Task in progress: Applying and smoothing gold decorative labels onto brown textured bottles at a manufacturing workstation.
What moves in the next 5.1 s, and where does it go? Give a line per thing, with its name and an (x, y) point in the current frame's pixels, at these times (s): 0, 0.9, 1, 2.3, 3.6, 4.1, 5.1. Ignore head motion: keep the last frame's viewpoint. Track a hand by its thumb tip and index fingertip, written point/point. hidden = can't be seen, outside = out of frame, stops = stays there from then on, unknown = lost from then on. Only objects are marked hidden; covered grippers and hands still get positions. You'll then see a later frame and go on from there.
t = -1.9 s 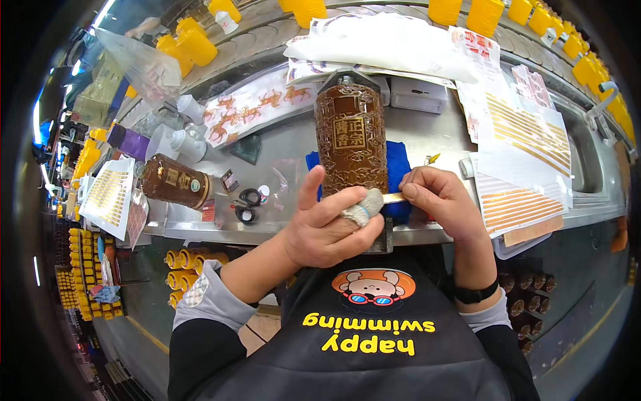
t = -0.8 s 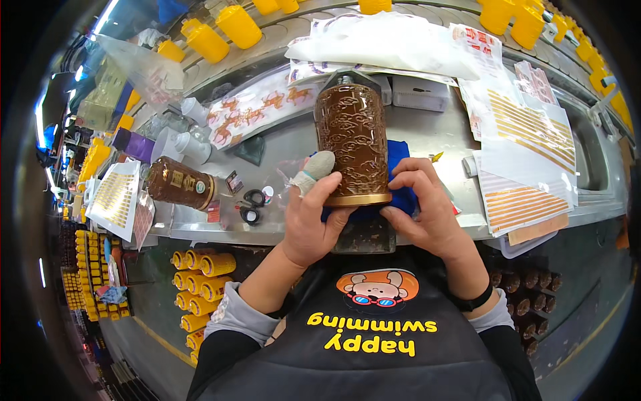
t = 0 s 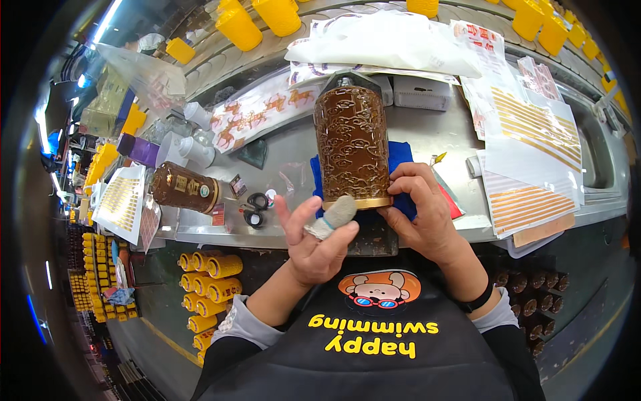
red squeegee: (449, 203) (441, 174) (444, 175) (385, 211) (392, 213) (407, 208) (432, 213)
gold label strip: (365, 203) (380, 198) (384, 199) (353, 201) (361, 200) (358, 200) (369, 204)
left hand: (344, 229)/(351, 223) (362, 216)/(373, 215) (365, 214)/(377, 214) (363, 204)/(327, 153) (366, 198)/(334, 150) (361, 210)/(326, 157) (340, 228)/(346, 223)
right hand: (386, 208)/(395, 190) (441, 194)/(441, 168) (442, 190)/(444, 169) (391, 183)/(397, 173) (395, 186)/(400, 175) (407, 184)/(411, 173) (438, 194)/(436, 178)

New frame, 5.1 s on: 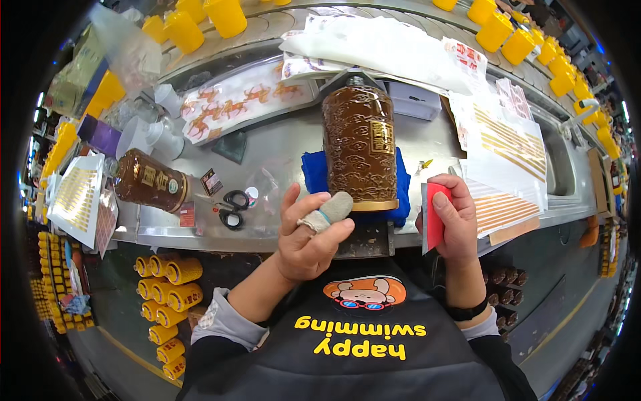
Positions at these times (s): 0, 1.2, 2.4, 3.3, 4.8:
red squeegee: (434, 216) hidden hidden (394, 209) (419, 210)
gold label strip: (372, 206) (370, 204) hidden (356, 202) (384, 202)
left hand: (339, 230)/(349, 225) (339, 231)/(348, 230) (359, 224)/(367, 223) (354, 198)/(359, 156) (363, 212)/(376, 211)
right hand: (434, 198)/(431, 183) (383, 206)/(390, 159) (384, 204)/(390, 160) (396, 193)/(401, 175) (418, 191)/(417, 182)

